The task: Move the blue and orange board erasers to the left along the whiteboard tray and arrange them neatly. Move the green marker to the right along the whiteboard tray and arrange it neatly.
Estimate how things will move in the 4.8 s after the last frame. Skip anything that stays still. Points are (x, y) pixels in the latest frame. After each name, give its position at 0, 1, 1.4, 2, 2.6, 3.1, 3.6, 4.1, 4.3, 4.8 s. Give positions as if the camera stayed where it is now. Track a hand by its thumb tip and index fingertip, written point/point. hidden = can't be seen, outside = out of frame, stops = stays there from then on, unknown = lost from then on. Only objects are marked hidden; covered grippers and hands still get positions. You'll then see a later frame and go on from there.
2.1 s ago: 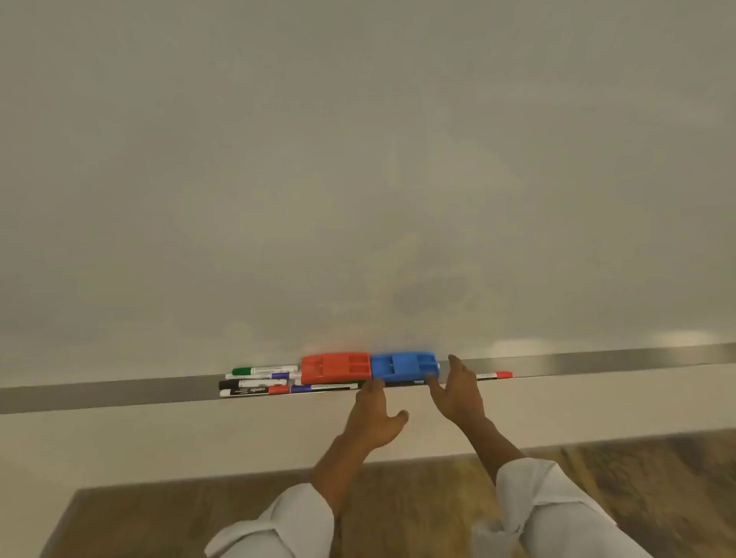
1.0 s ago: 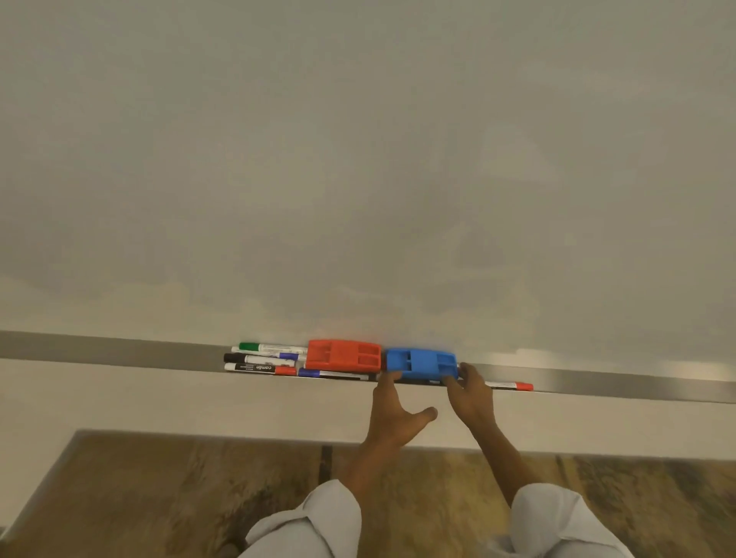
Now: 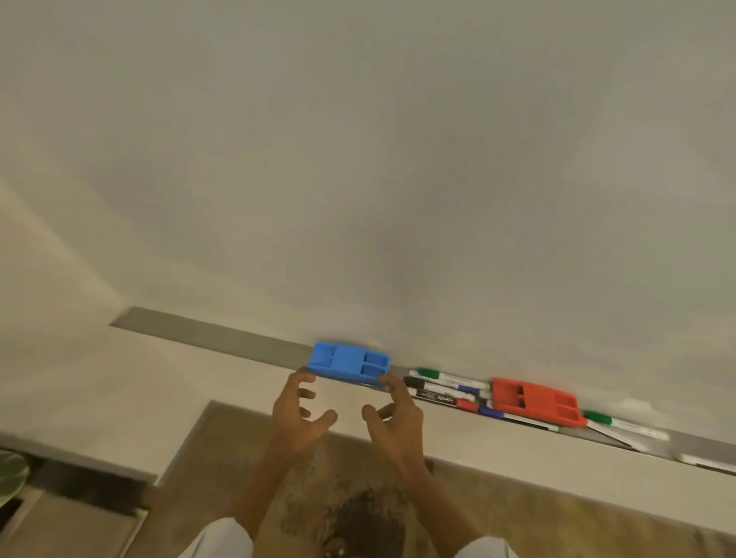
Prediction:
blue board eraser: (348, 362) (268, 345) stops
orange board eraser: (537, 402) (537, 402) (537, 402) (532, 402) (507, 393) (358, 372) (338, 364) (329, 366) stops
left hand: (336, 411)/(316, 377) (259, 381)/(246, 382) (315, 382)/(302, 368) (522, 431)/(500, 404) (511, 418)/(491, 389) (361, 382)/(341, 364) (348, 382)/(328, 354) (394, 398)/(375, 370) (438, 406)/(420, 370) (467, 399)/(443, 370)
right hand: (364, 406)/(380, 376) (274, 397)/(293, 355) (331, 406)/(343, 367) (559, 430)/(583, 413) (539, 421)/(558, 400) (375, 398)/(393, 367) (345, 395)/(364, 358) (409, 406)/(425, 380) (471, 401)/(488, 390) (478, 396)/(498, 379)

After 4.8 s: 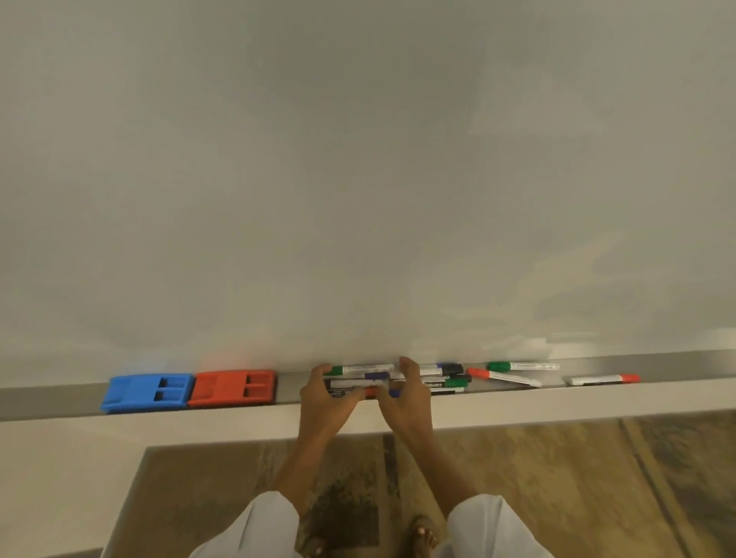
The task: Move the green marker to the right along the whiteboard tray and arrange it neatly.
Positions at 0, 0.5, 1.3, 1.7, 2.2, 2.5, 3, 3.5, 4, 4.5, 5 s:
green-capped white marker: (362, 368) (401, 360) (534, 362) (536, 361) (585, 357) (590, 359) (584, 364) stops
green-capped white marker: (522, 366) (522, 366) (531, 369) (536, 371) (585, 366) (591, 369) stops
red marker with black label: (604, 379) (604, 379) (604, 379) (604, 379) (604, 379) (604, 379) (604, 379) (607, 382) (618, 373) (563, 349) (514, 367)
left hand: (367, 391)/(341, 367) (410, 390)/(378, 360) (558, 394)/(515, 354) (565, 389)/(525, 353) (607, 383)/(568, 354) (615, 380)/(573, 357) (610, 394)/(576, 374) (643, 403)/(590, 377) (638, 404)/(591, 376) (600, 360)/(574, 333) (519, 357)/(490, 354)
right hand: (379, 383)/(399, 360) (411, 378)/(431, 356) (549, 378)/(568, 356) (553, 378)/(571, 355) (600, 370)/(619, 349) (603, 370)/(620, 350) (636, 384)/(661, 365) (630, 391)/(649, 368) (650, 365)/(667, 360) (578, 353)/(586, 323) (555, 373)/(558, 370)

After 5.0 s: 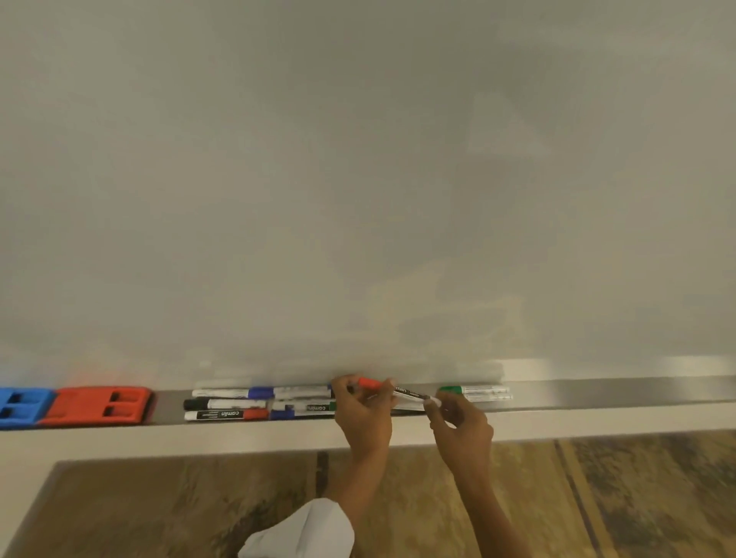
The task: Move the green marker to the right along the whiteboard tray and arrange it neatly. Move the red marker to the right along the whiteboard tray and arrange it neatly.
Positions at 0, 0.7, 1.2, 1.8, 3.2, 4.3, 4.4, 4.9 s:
green marker with black label: (313, 406) (313, 406) (313, 406) (313, 406) (387, 389) (486, 406) (485, 406) (478, 406)
left hand: (393, 382)/(366, 378) (395, 411)/(377, 395) (402, 418)/(383, 398) (397, 424)/(378, 405) (390, 417)/(367, 388) (489, 421)/(451, 400) (488, 423)/(448, 402) (474, 426)/(444, 397)
right hand: (428, 400)/(436, 396) (429, 408)/(438, 396) (429, 414)/(437, 389) (421, 423)/(431, 400) (384, 383)/(404, 367) (512, 420)/(522, 405) (512, 420)/(519, 405) (497, 420)/(511, 404)

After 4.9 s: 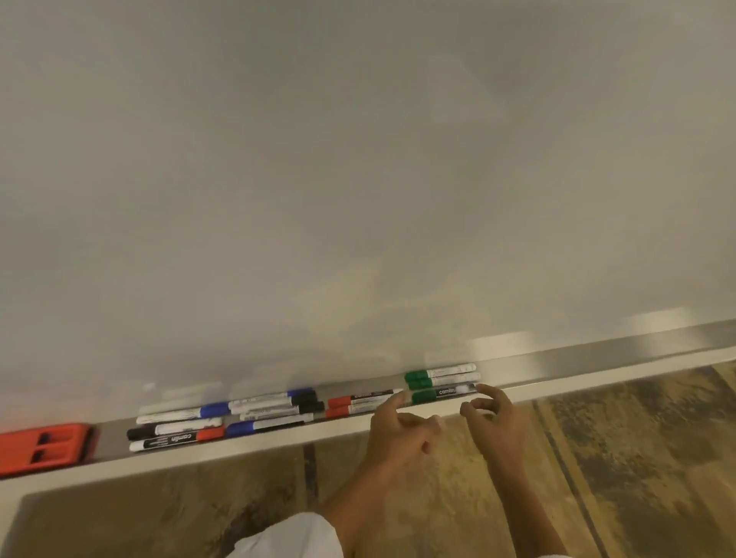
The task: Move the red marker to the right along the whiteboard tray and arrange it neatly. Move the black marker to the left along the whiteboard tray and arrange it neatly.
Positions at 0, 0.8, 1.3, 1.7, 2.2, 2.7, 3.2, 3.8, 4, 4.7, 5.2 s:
black-capped white marker: (174, 428) (174, 428) (174, 428) (173, 427) (189, 415) (247, 400) (248, 405) (271, 395) stops
left hand: (438, 418)/(408, 390) (246, 441)/(222, 415) (126, 453)/(108, 453) (134, 457)/(118, 434) (165, 446)/(142, 423) (247, 413)/(228, 385) (224, 405)/(197, 405) (242, 406)/(236, 396) (240, 406)/(239, 403) (237, 406)/(236, 416) (232, 408)/(240, 411)
right hand: (463, 406)/(476, 387) (292, 423)/(309, 393) (208, 450)/(228, 419) (181, 458)/(205, 422) (198, 426)/(223, 403) (212, 405)/(213, 388) (279, 424)/(291, 402) (293, 424)/(307, 384) (291, 427)/(305, 384) (285, 426)/(307, 390) (277, 426)/(306, 392)

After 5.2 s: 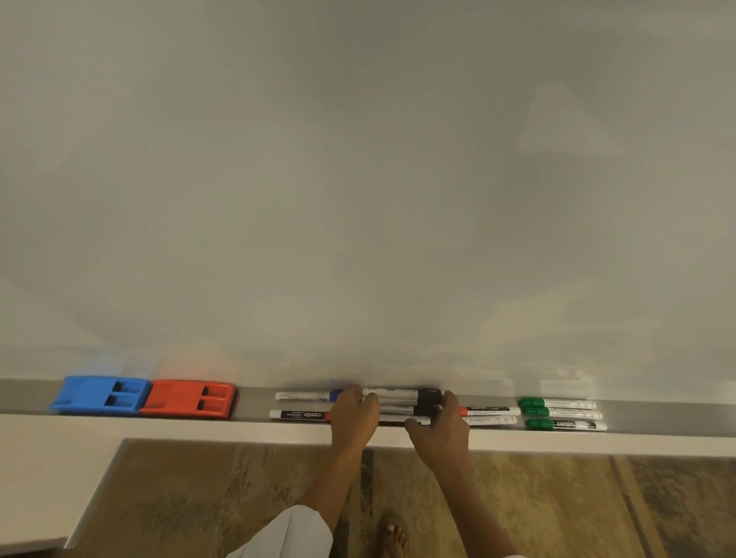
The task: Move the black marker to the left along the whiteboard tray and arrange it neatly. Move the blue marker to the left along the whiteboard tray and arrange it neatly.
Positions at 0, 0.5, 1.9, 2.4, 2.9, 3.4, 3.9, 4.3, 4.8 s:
red marker with black label: (307, 415) (307, 415) (307, 415) (307, 415) (307, 415) (298, 418) (293, 417) (377, 414) (487, 397)
black-capped white marker: (399, 394) (396, 394) hidden hidden (308, 395) stops
black-capped white marker: (399, 402) (396, 401) hidden hidden (302, 404) stops
black-capped white marker: (399, 410) (397, 409) hidden hidden (301, 413) stops
right hand: (403, 422)/(429, 396) (406, 418)/(421, 395) (281, 397)/(261, 400) (304, 403)/(292, 409) (352, 402)/(332, 395) (328, 448)/(337, 423) (311, 444)/(331, 410) (390, 449)/(414, 417) (514, 425)/(528, 400)

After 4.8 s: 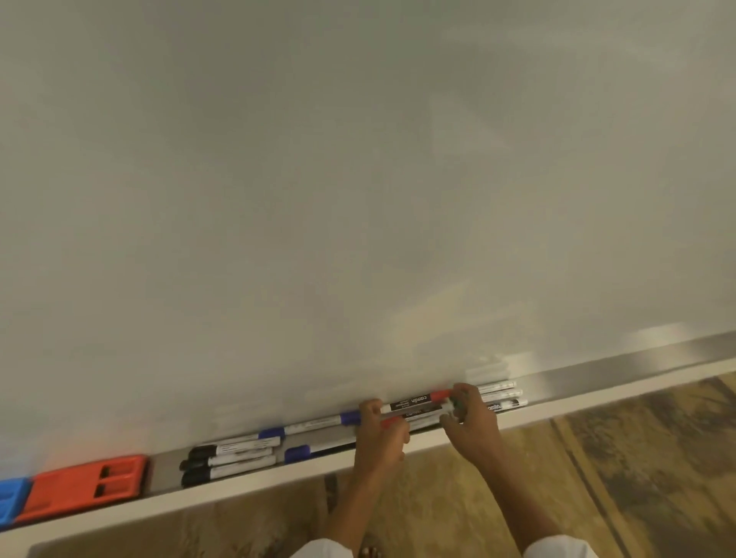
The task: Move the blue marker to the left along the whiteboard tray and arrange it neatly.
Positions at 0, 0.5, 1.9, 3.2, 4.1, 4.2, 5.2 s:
blue-capped white marker: (324, 422) (324, 422) (327, 421) (316, 431) (315, 433) (314, 434) (309, 435)
blue-capped white marker: (244, 437) (244, 437) (244, 437) (244, 437) (244, 437) (244, 437) (223, 439)
left hand: (405, 429)/(388, 404) (400, 425)/(382, 413) (305, 446)/(299, 423) (301, 437)/(278, 434) (242, 443)/(228, 439) (217, 436)/(196, 434) (177, 432)/(181, 446)
right hand: (445, 421)/(454, 394) (442, 425)/(452, 395) (350, 429)/(361, 409) (352, 439)/(358, 420) (326, 445)/(332, 414) (302, 449)/(310, 418) (246, 455)/(260, 426)

